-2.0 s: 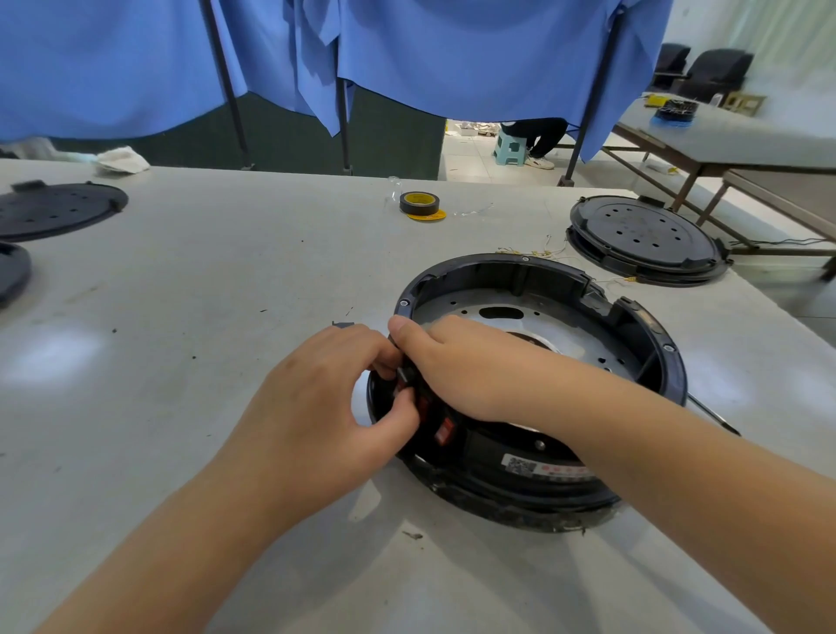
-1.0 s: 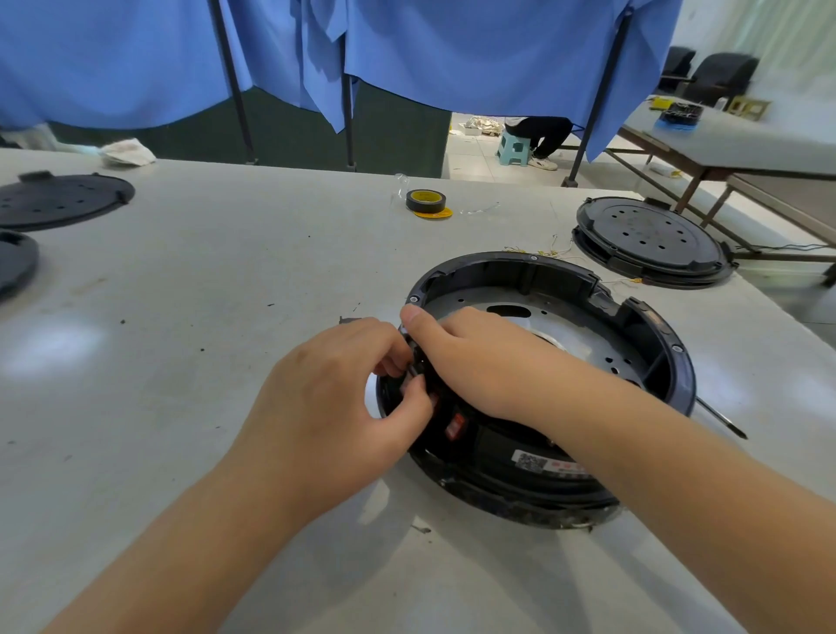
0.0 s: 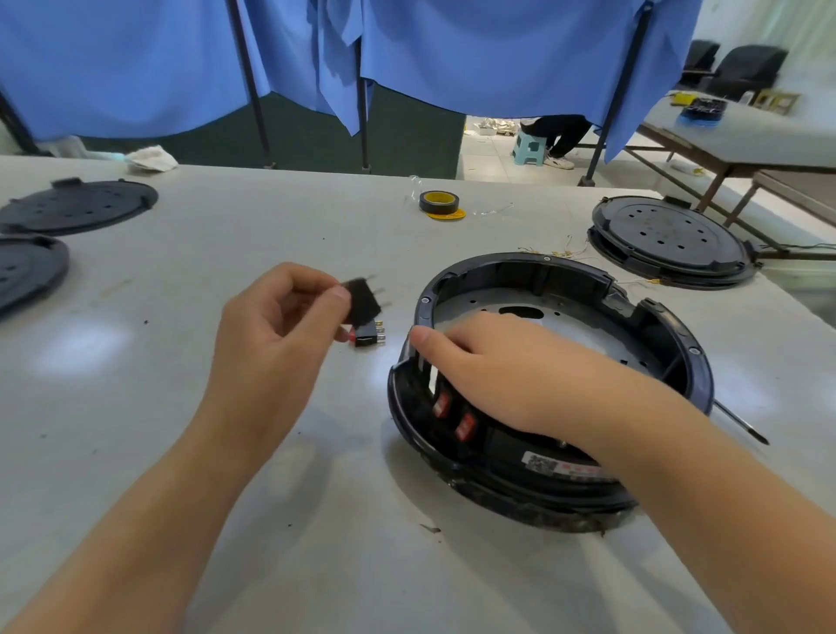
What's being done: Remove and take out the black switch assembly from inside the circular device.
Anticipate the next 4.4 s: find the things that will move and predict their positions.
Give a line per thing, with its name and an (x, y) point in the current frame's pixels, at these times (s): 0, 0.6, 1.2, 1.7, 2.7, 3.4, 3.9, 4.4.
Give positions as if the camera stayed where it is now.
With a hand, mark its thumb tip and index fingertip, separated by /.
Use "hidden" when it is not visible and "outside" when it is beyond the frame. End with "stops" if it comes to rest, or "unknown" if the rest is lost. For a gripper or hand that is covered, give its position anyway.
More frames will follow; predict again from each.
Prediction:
black rocker switch: (359, 302) (352, 341) (344, 325) stops
black rocker switch: (443, 404) (443, 404) (443, 404) (466, 400) (455, 399) (454, 394) stops
left hand: (345, 289)/(347, 297) (347, 319)/(343, 323) (357, 333)/(365, 319) (478, 429)/(453, 434) (489, 424)/(441, 408) (455, 406)/(437, 407) stops
right hand: (408, 321)/(450, 387) (456, 427)/(464, 396) (455, 415)/(470, 400) (488, 385)/(486, 403) (482, 389)/(491, 421) (472, 403)/(488, 404) (462, 413)/(469, 378) (463, 411)/(467, 387)

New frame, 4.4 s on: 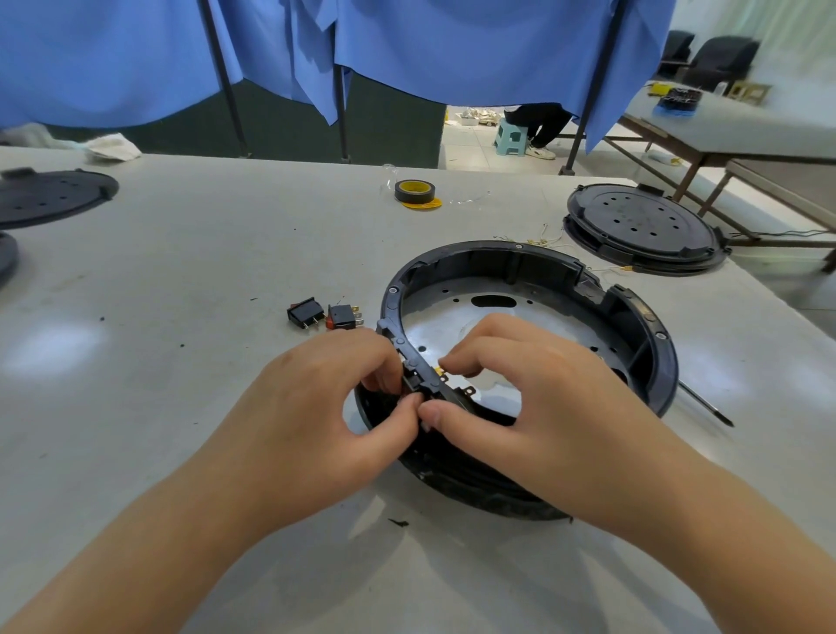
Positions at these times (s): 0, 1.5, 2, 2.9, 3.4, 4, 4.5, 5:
black rocker switch: (415, 383) (409, 387) (408, 381) (408, 393) stops
right hand: (424, 403)/(433, 378) (381, 317)/(460, 390) (380, 316)/(409, 403) (368, 335)/(412, 404) (360, 340)/(421, 394) (363, 349)/(424, 398) (362, 351)/(423, 404) (352, 349)/(402, 408)

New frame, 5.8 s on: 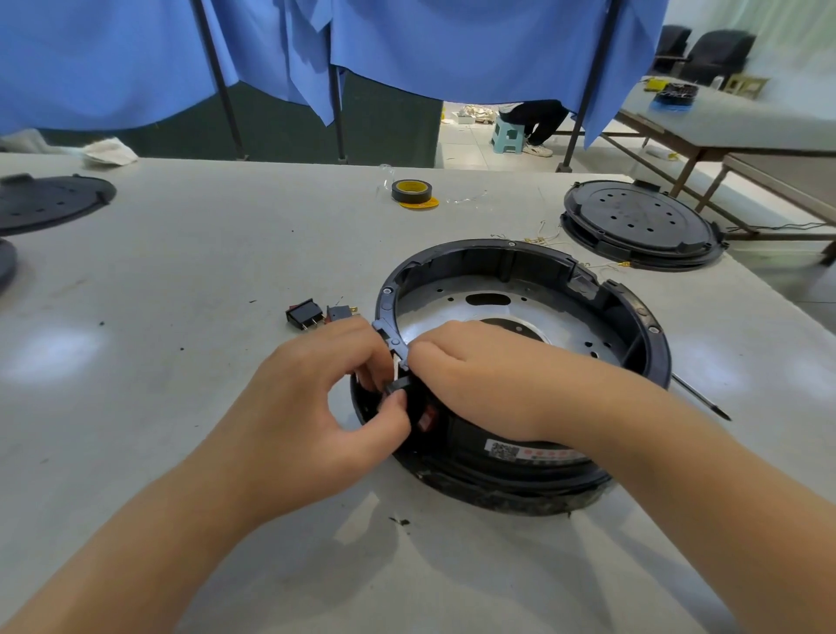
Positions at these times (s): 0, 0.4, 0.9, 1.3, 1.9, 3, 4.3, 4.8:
black rocker switch: (397, 388) (342, 308) (305, 342) (316, 342) hidden (304, 340) stops
black rocker switch: (428, 417) (428, 417) (428, 417) (428, 417) (428, 417) (430, 394) (428, 390) (424, 399)
left hand: (403, 394)/(384, 397) (332, 298)/(330, 318) (300, 322)/(292, 337) (319, 318)/(304, 303) (401, 371)/(404, 354) (449, 409)/(421, 352) (443, 405)/(423, 347) (452, 406)/(444, 364)
right hand: (417, 356)/(448, 385) (411, 354)/(454, 385) (414, 354)/(439, 395) (431, 362)/(457, 379) (400, 351)/(439, 398) (424, 357)/(432, 384) (449, 389)/(439, 375) (448, 394)/(452, 399)

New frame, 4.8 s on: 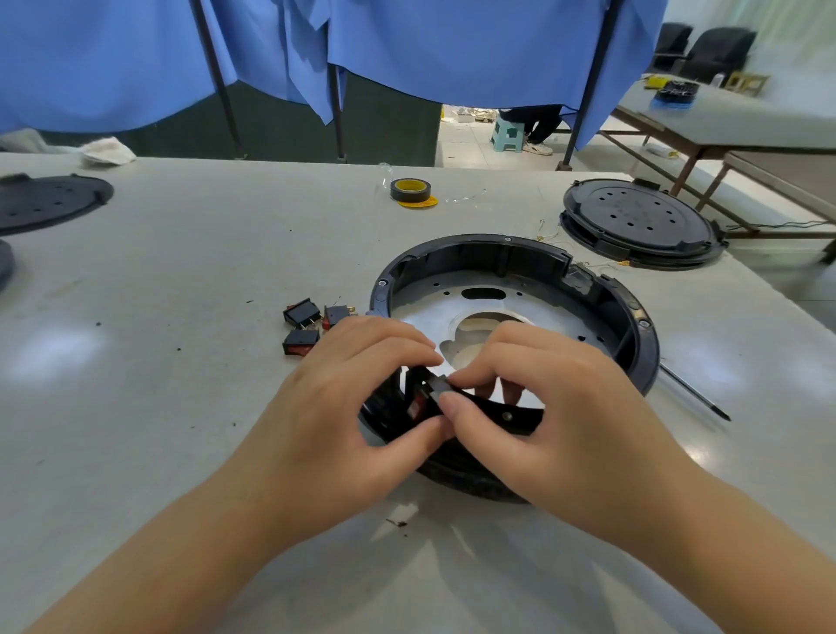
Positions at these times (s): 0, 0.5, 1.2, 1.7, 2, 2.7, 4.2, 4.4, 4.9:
black rocker switch: (421, 400) (419, 400) (419, 399) (417, 401) (420, 393) (424, 391) (408, 389) stops
left hand: (449, 407)/(442, 365) (451, 408)/(449, 374) (458, 419)/(445, 378) (459, 421)/(443, 378) (438, 402)/(404, 364) (421, 393)/(401, 400) (416, 392)/(394, 390) (416, 391)/(389, 390) (416, 392)/(397, 391)
right hand: (445, 395)/(450, 400) (441, 409)/(452, 389) (442, 403)/(455, 387) (442, 405)/(457, 390) (443, 396)/(454, 383) (442, 387)/(449, 388) (391, 305)/(411, 364) (385, 311)/(409, 361) (394, 310)/(405, 366)

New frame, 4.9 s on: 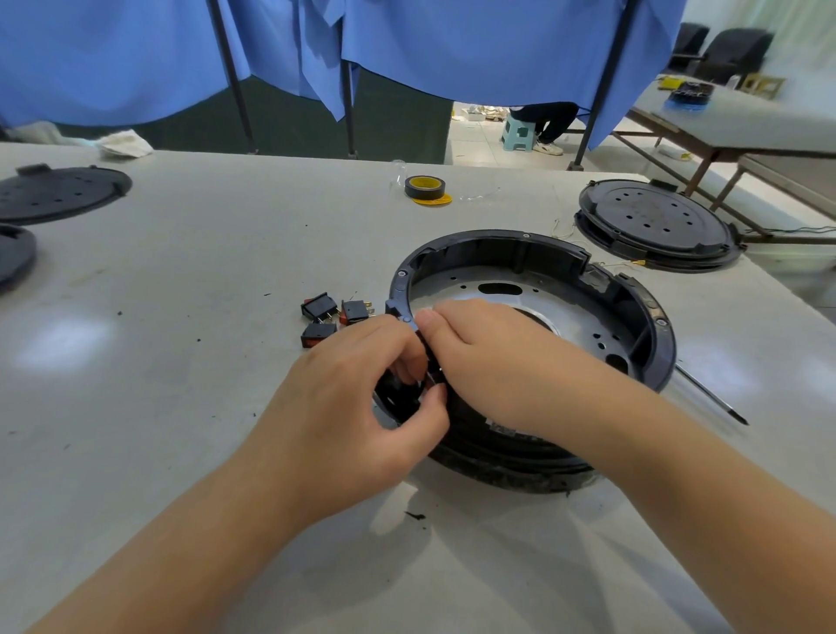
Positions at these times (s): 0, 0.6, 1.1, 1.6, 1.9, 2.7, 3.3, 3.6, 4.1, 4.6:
black rocker switch: (428, 383) (430, 385) (430, 384) (430, 386) (429, 385) (407, 358) (311, 311) (310, 301) stops
left hand: (439, 386)/(418, 385) (440, 394)/(415, 397) (434, 390)/(406, 396) (438, 394)/(408, 397) (436, 395)/(405, 399) (397, 359)/(403, 367) (319, 313)/(312, 314) (301, 307)/(283, 287) (347, 361)/(400, 279) (348, 358)/(404, 298)
right hand: (415, 305)/(424, 360) (408, 305)/(431, 354) (408, 306)/(434, 353) (405, 307)/(435, 356) (406, 309)/(435, 351) (408, 309)/(438, 360) (411, 311)/(446, 362) (412, 311)/(447, 361) (405, 312)/(442, 363) (522, 398)/(572, 418)

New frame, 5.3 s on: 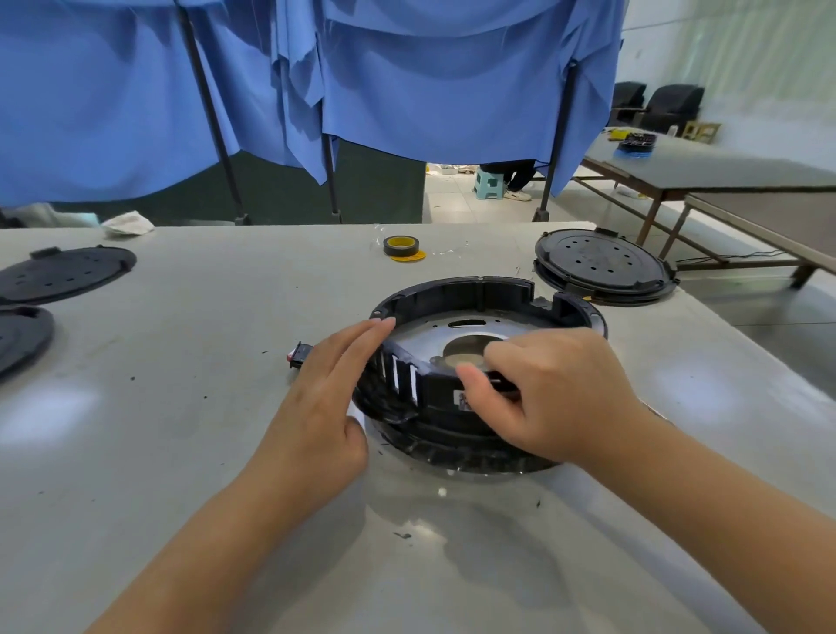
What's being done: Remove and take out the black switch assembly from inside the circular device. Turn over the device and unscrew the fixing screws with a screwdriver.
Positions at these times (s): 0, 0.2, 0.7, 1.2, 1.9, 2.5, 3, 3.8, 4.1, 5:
round black device housing: (479, 374) (472, 368) (453, 368) (422, 304) (406, 308) (437, 353) (441, 366) (450, 369) (435, 367) (441, 368)
yellow and black screwdriver: (653, 410) (653, 410) (653, 410) (653, 410) (653, 410) (653, 410) (653, 410) (653, 410) (653, 410) (586, 340)
left hand: (331, 419)/(385, 319) (385, 432)/(390, 320) (418, 427)/(395, 342) (384, 386)/(334, 300) (306, 317)/(325, 294) (330, 326)/(368, 378) (340, 365)/(357, 388) (347, 360)/(367, 375) (341, 360)/(341, 362) (348, 365)/(348, 366)
right hand: (460, 358)/(520, 395) (449, 356)/(513, 387) (466, 314)/(496, 341) (511, 295)/(543, 208) (516, 321)/(501, 312) (547, 322)/(555, 351) (556, 327)/(551, 351) (568, 304)/(576, 341) (551, 311)/(562, 350) (571, 337)/(567, 315)

